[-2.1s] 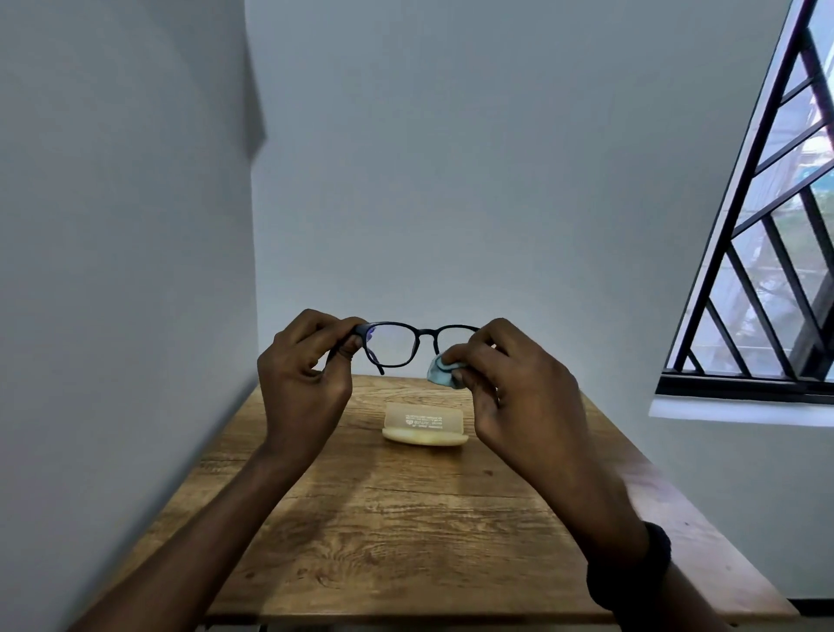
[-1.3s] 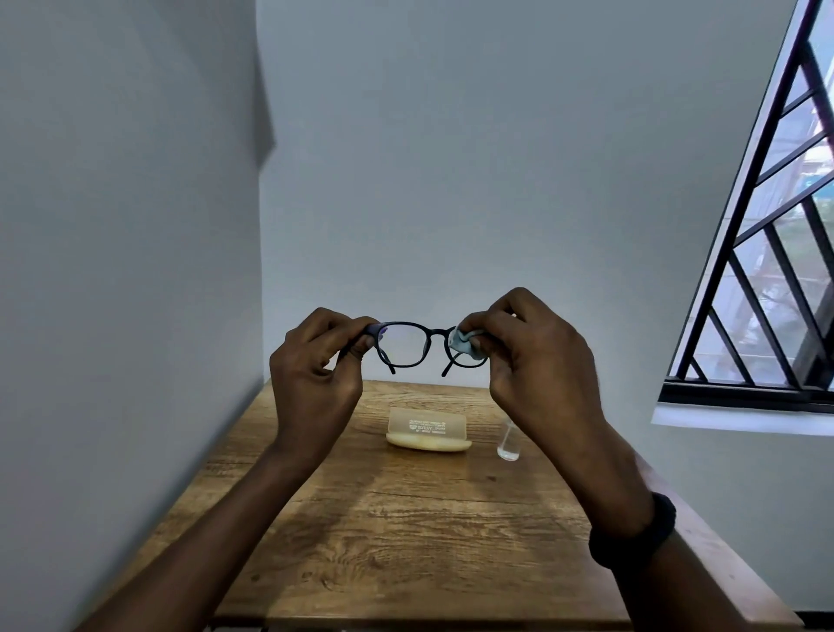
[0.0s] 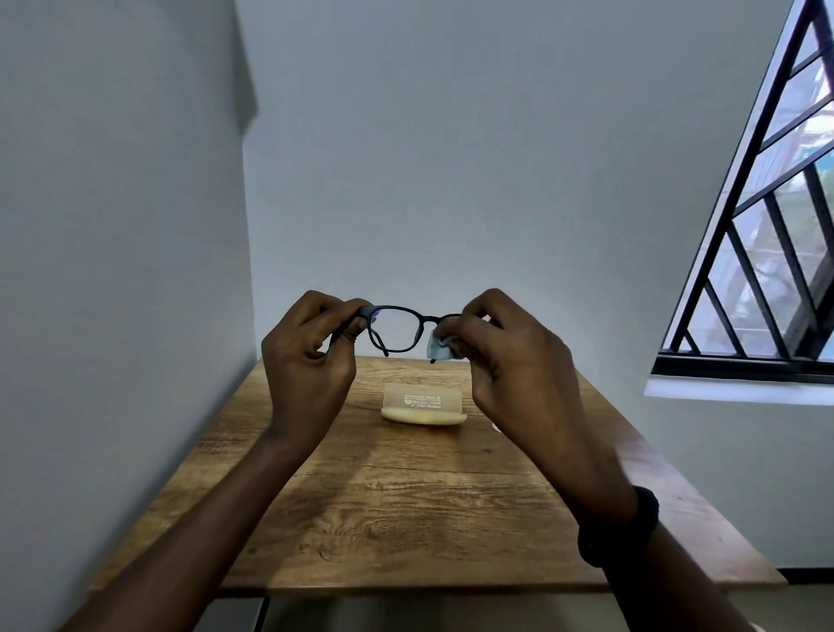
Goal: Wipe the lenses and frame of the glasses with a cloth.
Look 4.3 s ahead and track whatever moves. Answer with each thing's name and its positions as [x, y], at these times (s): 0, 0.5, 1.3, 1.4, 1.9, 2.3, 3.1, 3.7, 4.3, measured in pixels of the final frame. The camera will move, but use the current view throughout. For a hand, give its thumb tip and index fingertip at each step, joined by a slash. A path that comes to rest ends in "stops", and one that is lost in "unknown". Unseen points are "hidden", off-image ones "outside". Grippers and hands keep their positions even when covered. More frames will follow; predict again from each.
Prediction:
black-framed glasses: [429, 328] [432, 346] [441, 348] [444, 349] [441, 351] [434, 351] [441, 350] [460, 347] [470, 352]
light blue cleaning cloth: [442, 347] [512, 399] [504, 443] stops
left hand: [355, 317]/[365, 302] [361, 337]/[372, 321] [366, 336]/[378, 322] [369, 336]/[382, 321] [365, 333]/[379, 316] [374, 333]/[381, 322] [379, 337]/[388, 322] [390, 340]/[399, 324] [402, 346]/[408, 329]
right hand: [473, 350]/[442, 331] [527, 397]/[517, 383] [515, 418]/[508, 400] [511, 396]/[509, 370] [506, 358]/[493, 343] [507, 355]/[492, 341] [514, 352]/[501, 341] [530, 344]/[526, 323] [535, 349]/[530, 333]

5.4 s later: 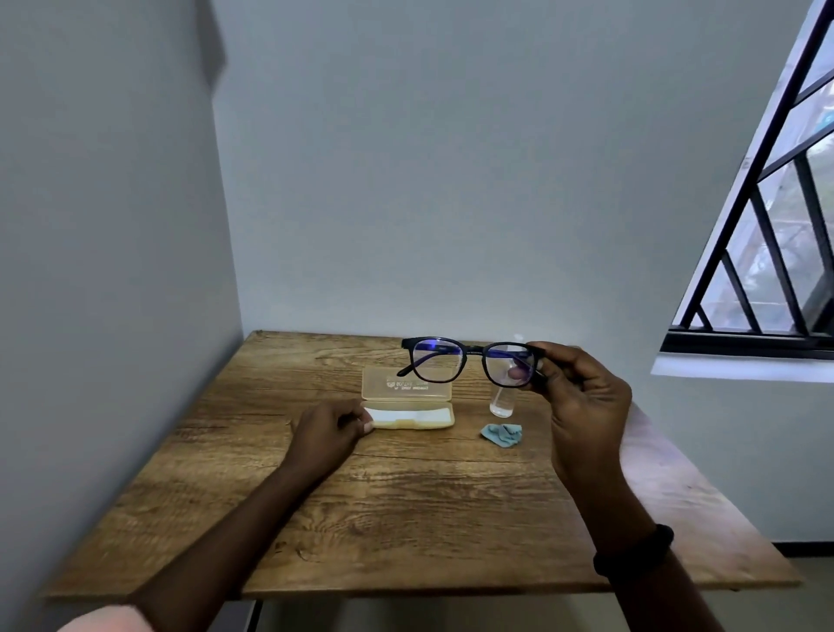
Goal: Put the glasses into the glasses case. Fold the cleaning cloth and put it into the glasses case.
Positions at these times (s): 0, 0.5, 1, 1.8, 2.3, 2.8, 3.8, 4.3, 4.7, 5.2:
black-framed glasses: [473, 360] [428, 382] [404, 411] [398, 417] [397, 416] [398, 411] stops
light blue cleaning cloth: [502, 434] [502, 434] [502, 434] [502, 434] [502, 434] [502, 434] [502, 434] [519, 434] [518, 428] [518, 421]
left hand: [371, 423]/[370, 422] [362, 433]/[362, 425] [368, 439]/[350, 407] [365, 432]/[361, 401] [366, 427]/[361, 397] [365, 425]/[359, 392] [433, 442]/[441, 409] [504, 437]/[500, 430] [497, 417]/[499, 407] [487, 403]/[492, 398]
right hand: [538, 361]/[535, 342] [483, 385]/[480, 374] [453, 409]/[447, 405] [449, 419]/[432, 403] [447, 424]/[431, 402] [454, 412]/[444, 393] [525, 419]/[525, 409] [516, 430]/[512, 425] [517, 408]/[507, 415] [524, 397]/[509, 413]

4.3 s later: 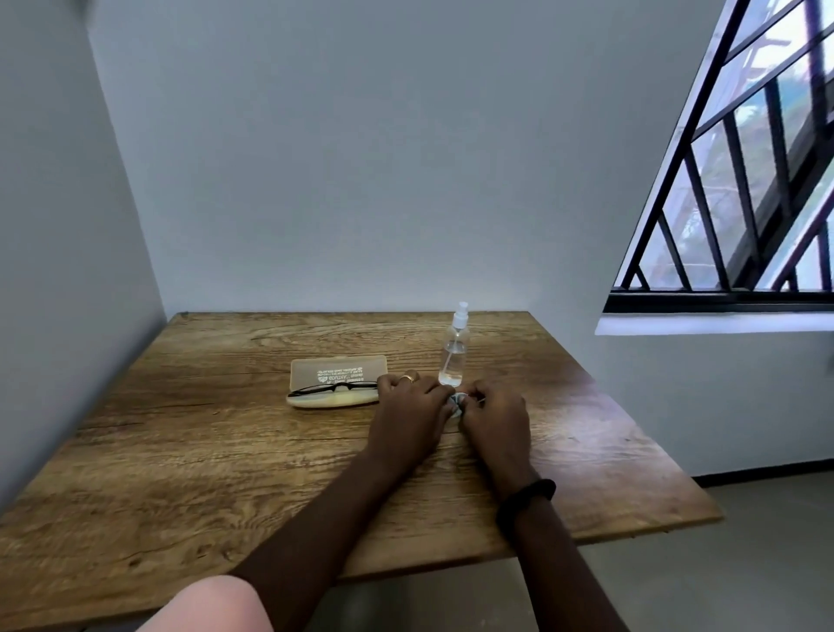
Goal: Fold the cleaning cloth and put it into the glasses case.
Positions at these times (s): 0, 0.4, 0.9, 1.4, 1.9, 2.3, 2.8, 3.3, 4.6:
light blue cleaning cloth: [457, 403] [452, 397] [450, 389] [454, 403] [455, 410] [466, 415] [472, 412] [444, 410] [324, 536]
left hand: [452, 405]/[448, 399] [443, 386]/[446, 376] [432, 372]/[437, 367] [430, 373]/[434, 366] [452, 389]/[453, 373] [455, 411]/[462, 403] [432, 399]/[435, 395] [397, 394]/[402, 386] [287, 521]/[297, 495]
right hand: [464, 397]/[460, 393] [463, 375]/[454, 383] [470, 364]/[456, 381] [487, 355]/[467, 373] [489, 360]/[475, 366] [508, 358]/[502, 368] [526, 361]/[519, 362] [501, 358]/[494, 358] [435, 504]/[436, 516]

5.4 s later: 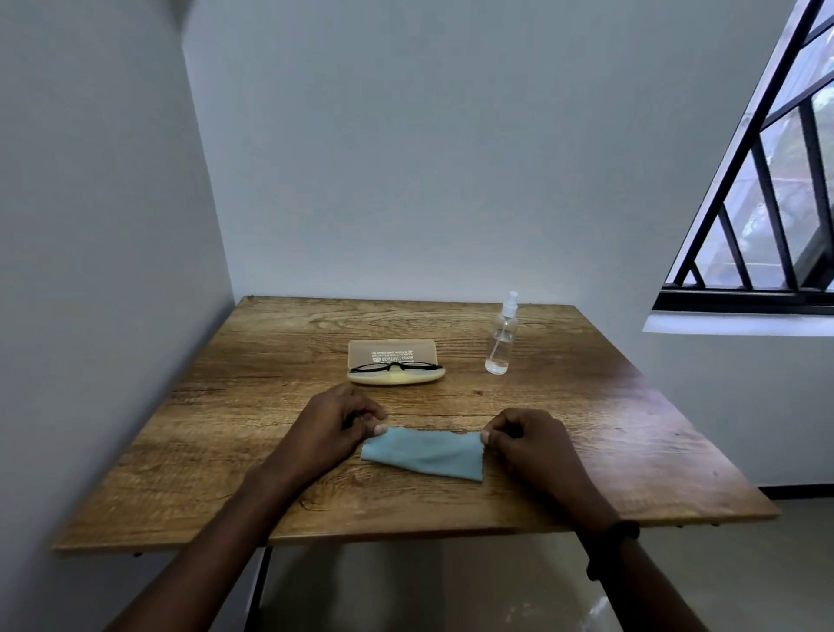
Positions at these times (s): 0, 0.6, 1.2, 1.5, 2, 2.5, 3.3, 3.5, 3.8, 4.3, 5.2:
light blue cleaning cloth: [426, 452] [467, 452] [445, 453] [425, 450] [403, 450] [434, 459] [430, 452] [431, 454] [428, 454] [426, 454] [427, 462]
left hand: [382, 427]/[387, 416] [368, 436]/[377, 423] [347, 428]/[359, 419] [346, 419]/[348, 425] [417, 403]/[411, 383] [458, 423]/[448, 399] [421, 458]/[413, 428] [418, 460]/[406, 432] [407, 426]/[400, 406] [409, 433]/[404, 429] [402, 460]/[409, 455]
right hand: [480, 432]/[482, 437] [373, 453]/[376, 435] [347, 451]/[353, 431] [341, 454]/[346, 452] [412, 452]/[414, 451] [454, 466]/[460, 469] [461, 469]/[448, 451] [461, 479]/[449, 462] [458, 430]/[454, 406] [437, 440]/[438, 433] [449, 458]/[451, 447]

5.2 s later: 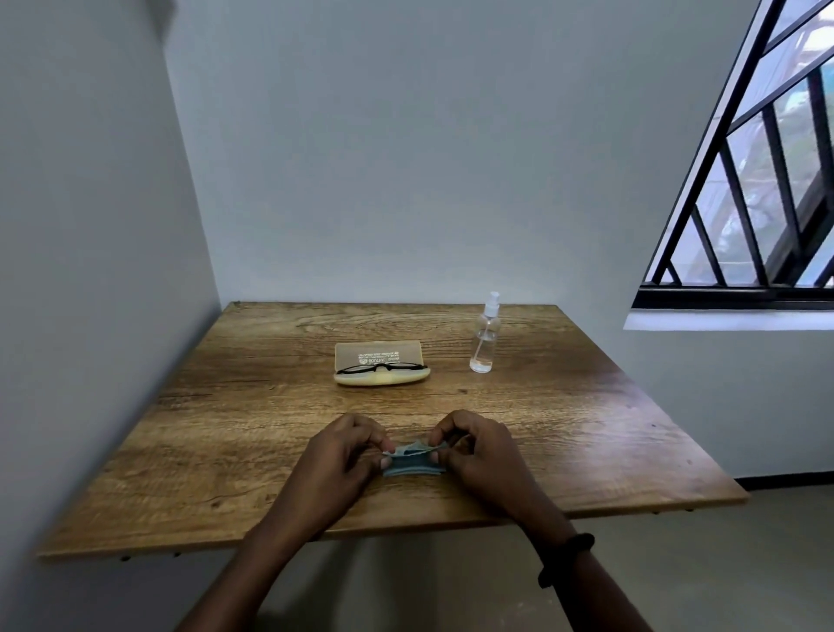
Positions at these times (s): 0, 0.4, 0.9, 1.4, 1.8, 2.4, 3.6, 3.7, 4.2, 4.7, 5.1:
light blue cleaning cloth: [412, 459] [411, 463] [414, 464] [413, 469] [404, 421] [382, 334] [385, 371] stops
left hand: [387, 458]/[394, 452] [383, 468]/[390, 461] [379, 432]/[386, 429] [395, 460]/[391, 457] [375, 412]/[376, 408] [361, 327]/[354, 324] [366, 364]/[362, 364] [365, 365]/[358, 362] [380, 381]/[331, 326] [370, 396]/[332, 326] [368, 395]/[334, 329]
right hand: [433, 454]/[435, 443] [441, 469]/[437, 459] [450, 433]/[440, 431] [433, 471]/[436, 457] [429, 418]/[428, 413] [401, 327]/[406, 328] [400, 363]/[410, 369] [399, 362]/[410, 369] [396, 364]/[407, 369] [400, 348]/[409, 364] [396, 377]/[429, 324]

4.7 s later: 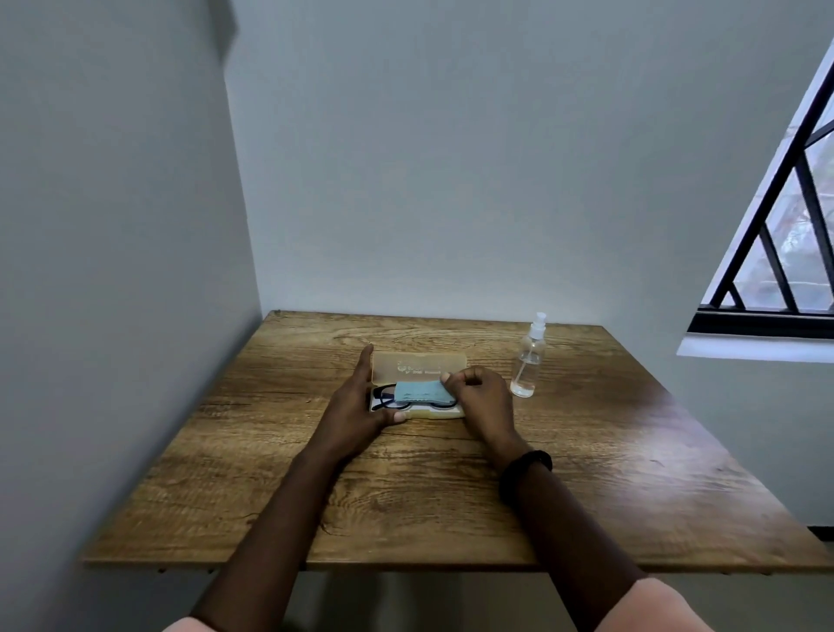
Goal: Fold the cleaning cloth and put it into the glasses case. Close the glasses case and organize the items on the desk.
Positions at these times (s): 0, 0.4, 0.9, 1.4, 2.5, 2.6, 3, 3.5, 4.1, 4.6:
left hand: [406, 417]/[371, 341] [405, 415]/[372, 345] [405, 415]/[373, 345] [406, 408]/[382, 352] [397, 397]/[394, 376] stops
right hand: [440, 368]/[448, 384] [435, 398]/[469, 343] [437, 425]/[463, 347] [439, 421]/[452, 368] [438, 409]/[438, 375] [438, 409]/[438, 375] [438, 410]/[439, 376] [496, 349]/[561, 318] [509, 364]/[525, 346] [497, 365]/[514, 344]

